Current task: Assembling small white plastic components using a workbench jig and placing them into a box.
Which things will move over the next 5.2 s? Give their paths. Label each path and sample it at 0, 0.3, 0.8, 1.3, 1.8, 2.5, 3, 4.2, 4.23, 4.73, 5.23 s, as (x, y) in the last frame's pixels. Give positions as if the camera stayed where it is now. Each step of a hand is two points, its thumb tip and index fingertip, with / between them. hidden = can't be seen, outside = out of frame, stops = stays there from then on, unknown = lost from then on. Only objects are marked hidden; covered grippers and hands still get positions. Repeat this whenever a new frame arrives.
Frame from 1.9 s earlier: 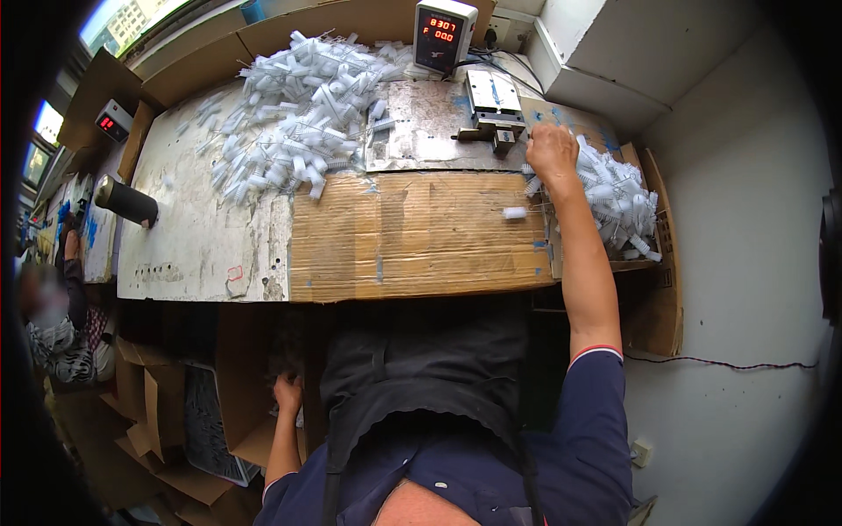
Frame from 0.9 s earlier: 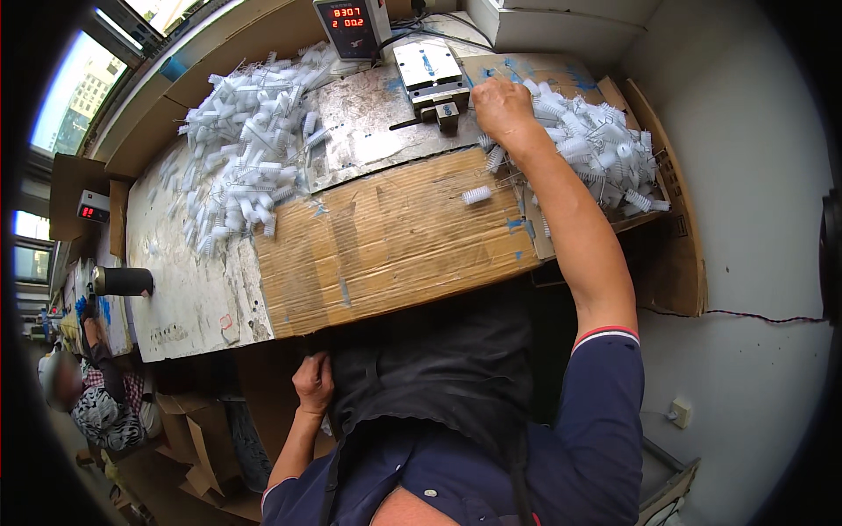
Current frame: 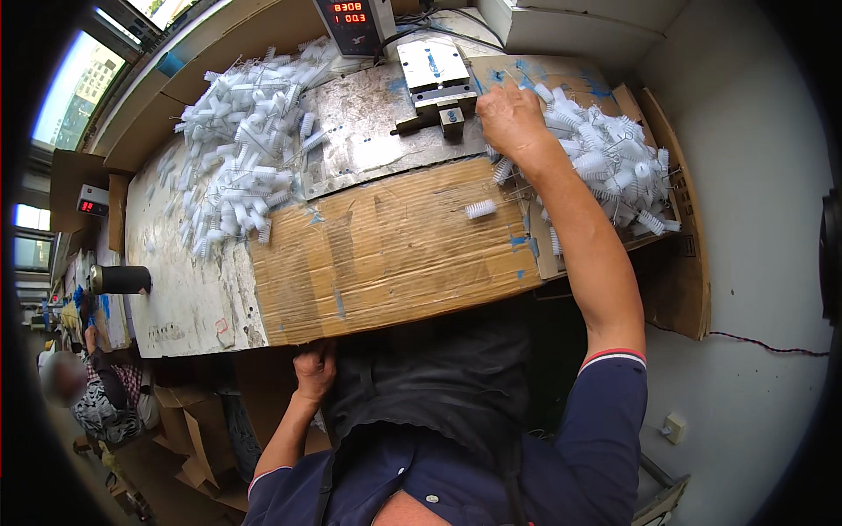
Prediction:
small white bristle brush: hidden hidden hidden hidden (483, 149) (442, 180) (431, 157) (450, 127) (454, 126) (446, 123) (438, 120)
left hand: (331, 345)/(332, 339) (332, 342)/(333, 335) (334, 340)/(333, 329) (333, 336)/(329, 323) (391, 337)/(392, 330) (422, 218)/(440, 229) (430, 205)/(446, 216) (397, 160)/(400, 155) (394, 158)/(397, 153) (401, 141)/(382, 113) (403, 133)/(397, 124)
right hand: (489, 109)/(489, 109) (494, 108)/(493, 107) (501, 123)/(500, 126) (526, 105)/(527, 106) (479, 166)/(469, 153) (451, 212)/(434, 188) (429, 189)/(429, 198) (450, 143)/(462, 158) (450, 140)/(463, 157) (455, 128)/(459, 148) (497, 183)/(504, 186)

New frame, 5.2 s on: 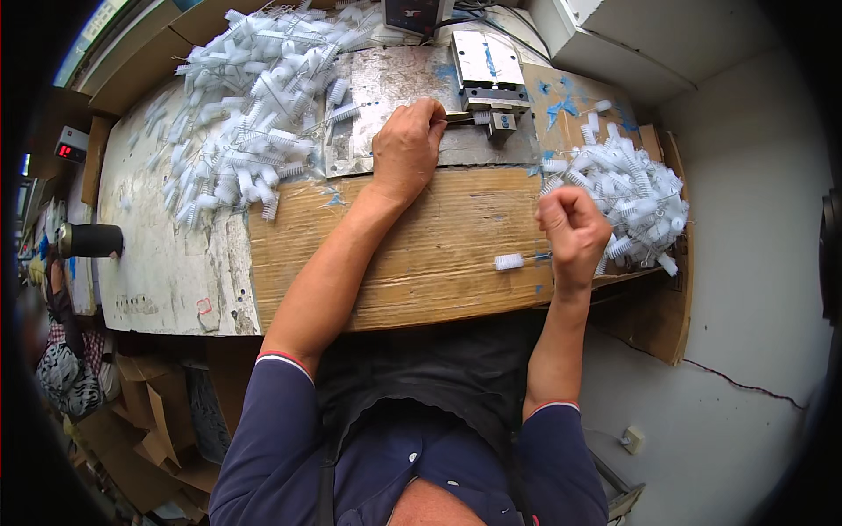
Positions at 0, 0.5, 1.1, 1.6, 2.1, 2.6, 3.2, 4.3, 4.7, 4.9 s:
small white bristle brush: (482, 118) (476, 121) (448, 92) (454, 93) (469, 107) (477, 90) hidden hidden (351, 243) (352, 252)
small white bristle brush: (508, 262) (508, 243) (492, 137) (488, 125) (488, 121) (490, 115) hidden hidden (369, 265) (366, 270)
left hand: (441, 123)/(438, 113) (445, 137)/(444, 131) (431, 119)/(428, 109) (434, 121)/(430, 112) (435, 121)/(432, 114) (446, 117)/(446, 107) (454, 112)/(450, 107) (360, 222)/(359, 213) (350, 283)/(358, 280) (352, 290)/(362, 290)
right hand: (541, 201)/(545, 204) (530, 251)/(536, 247) (495, 155)/(498, 163) (492, 140)/(496, 151) (502, 132)/(500, 150) (511, 124)/(504, 139) (519, 110)/(516, 123) (403, 196)/(384, 184) (373, 279)/(369, 256) (368, 286)/(365, 263)

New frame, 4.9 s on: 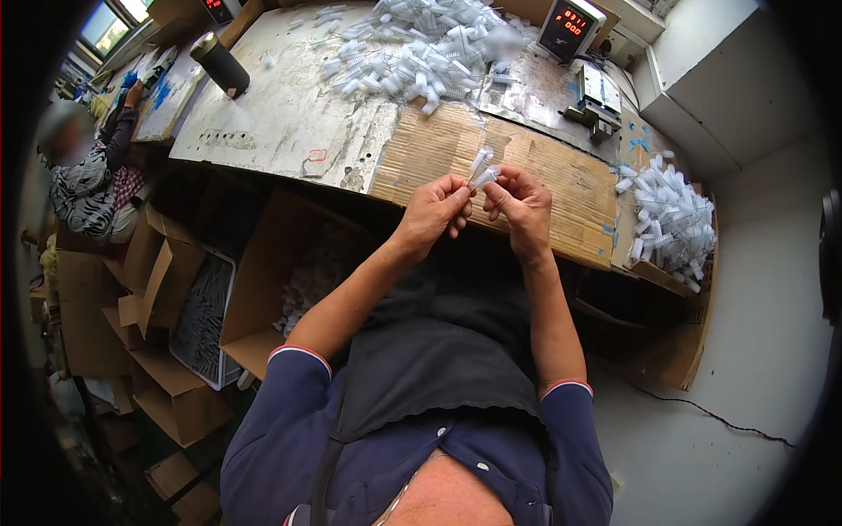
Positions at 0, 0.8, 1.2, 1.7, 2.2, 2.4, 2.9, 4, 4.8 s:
small white bristle brush: (482, 158) (439, 151) (354, 236) hidden hidden hidden hidden hidden hidden
small white bristle brush: (485, 176) (434, 166) (357, 240) hidden hidden hidden hidden hidden hidden
left hand: (468, 186)/(472, 194) (424, 184)/(433, 198) (349, 256)/(358, 264) (323, 289)/(317, 284) (313, 294)/(308, 291) (306, 294)/(302, 293) (286, 207)/(285, 207) (386, 127)/(378, 129) (384, 136)/(381, 138)
right hand: (487, 183)/(489, 169) (437, 179)/(436, 153) (471, 161)/(466, 152) (479, 140)/(477, 132) (465, 144)/(454, 143) (466, 146)/(459, 151) (414, 141)/(418, 146) (368, 154)/(370, 145) (483, 184)/(491, 165)

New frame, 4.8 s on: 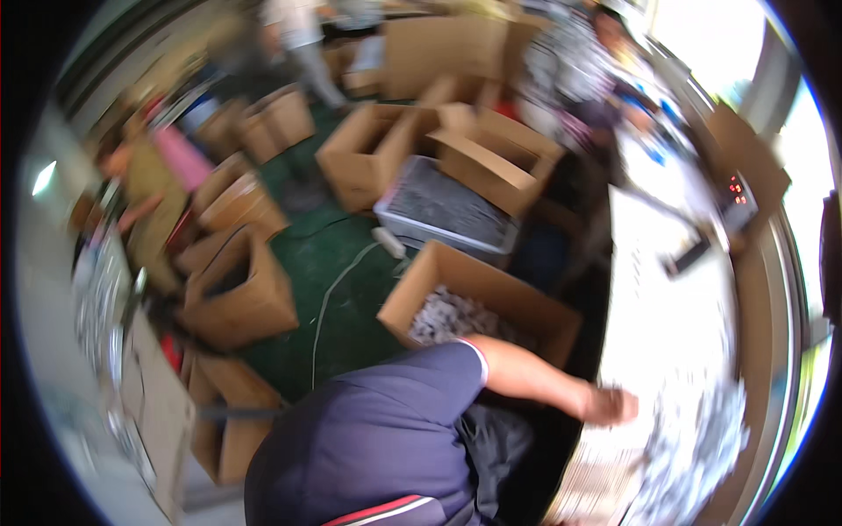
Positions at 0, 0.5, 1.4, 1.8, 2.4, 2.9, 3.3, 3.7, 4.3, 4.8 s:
left hand: (622, 422)/(620, 418) (617, 456)/(619, 456) outside outside outside outside outside outside outside outside
right hand: (575, 506)/(589, 506) outside outside outside outside outside outside outside outside outside

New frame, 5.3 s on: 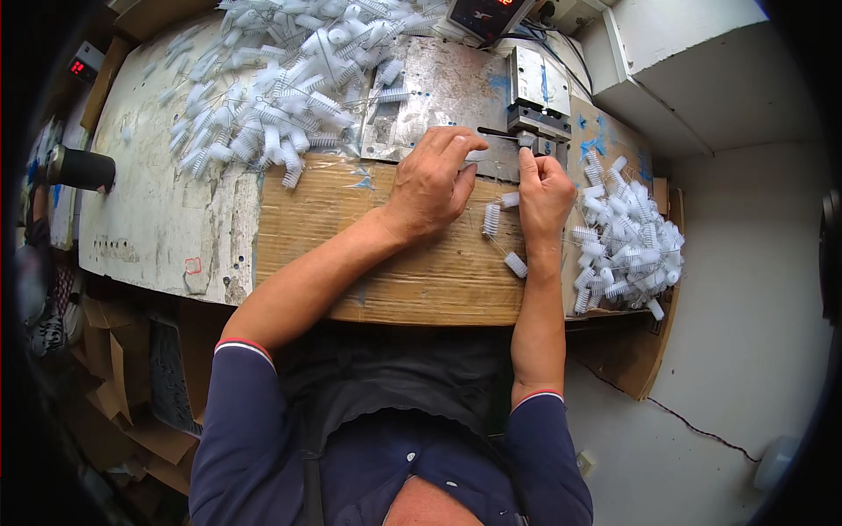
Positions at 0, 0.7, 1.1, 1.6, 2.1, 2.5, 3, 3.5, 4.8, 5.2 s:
small white bristle brush: (525, 141) (521, 139) (519, 138) (551, 171) (527, 118) (502, 93) (522, 128) (518, 124) (513, 121) (510, 119)
small white bristle brush: (510, 200) (519, 203) (501, 181) (523, 182) (527, 174) (527, 148) (526, 145) (523, 138) (521, 133) (515, 125)
small white bristle brush: (491, 220) (491, 220) (491, 220) (491, 220) (491, 220) (491, 220) (491, 220) (494, 210) (505, 174) (561, 160)
left hand: (471, 166)/(482, 148) (495, 133)/(491, 126) (478, 137)/(489, 128) (510, 165)/(515, 158) (499, 140)/(497, 133) (492, 124)/(490, 113) (496, 131)/(495, 126) (491, 130)/(493, 125) (479, 135)/(493, 109) (471, 129)/(480, 117)
right hand: (527, 154)/(528, 167) (512, 201)/(506, 193) (516, 192)/(518, 191) (527, 191)/(530, 195) (531, 186)/(533, 196) (527, 162)/(528, 174) (527, 153)/(530, 169) (484, 201)/(500, 194) (493, 179)/(493, 163) (531, 159)/(521, 166)

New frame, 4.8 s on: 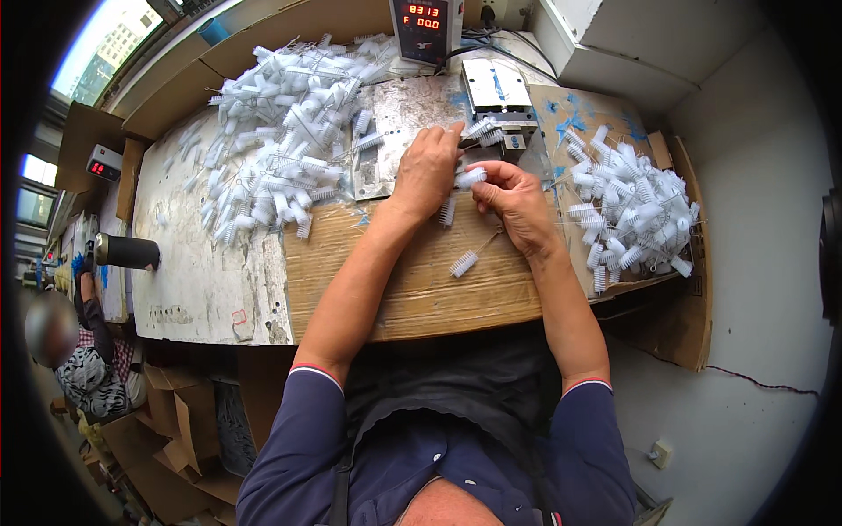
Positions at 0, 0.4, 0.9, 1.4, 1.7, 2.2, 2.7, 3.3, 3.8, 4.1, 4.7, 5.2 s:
small white bristle brush: (480, 129) (476, 128) (453, 107) (455, 108) (455, 109) (477, 120) (484, 117) (483, 132) (462, 115) (461, 115) (485, 127) (493, 138)
small white bristle brush: (491, 137) (480, 131) (455, 110) (456, 110) (457, 111) (479, 124) (486, 123) (484, 136) (464, 118) (463, 119) (488, 131) (496, 141)
small white bristle brush: (470, 178) (519, 147) (496, 154) (496, 146) (496, 145) (494, 140) (488, 129) (483, 139) (466, 122) (466, 121) (487, 133) (493, 145)
small white bristle brush: (447, 210) (447, 210) (447, 210) (447, 210) (447, 210) (447, 210) (484, 198) (497, 163) (492, 145) (492, 146) (488, 140) (483, 151)
small white bristle brush: (463, 264) (463, 264) (463, 264) (463, 264) (463, 264) (463, 264) (463, 264) (463, 264) (463, 264) (463, 264) (466, 255) (497, 169)
left hand: (456, 152)/(459, 124) (444, 149)/(448, 136) (440, 134)/(440, 131) (442, 134)/(444, 132) (440, 133)/(440, 131) (451, 138)/(449, 133) (461, 139)/(464, 126) (450, 154)/(457, 144) (445, 135)/(441, 132) (445, 133)/(439, 130) (461, 141)/(459, 135) (464, 155)/(464, 149)
right hand: (472, 186)/(469, 172) (500, 156)/(496, 166) (502, 164)/(508, 176) (501, 156)/(510, 175) (500, 154)/(509, 174) (516, 190)/(516, 186) (514, 198)/(507, 191) (507, 175)/(513, 186) (504, 158)/(507, 170) (502, 152)/(510, 169) (499, 250)/(502, 237) (512, 193)/(519, 202)

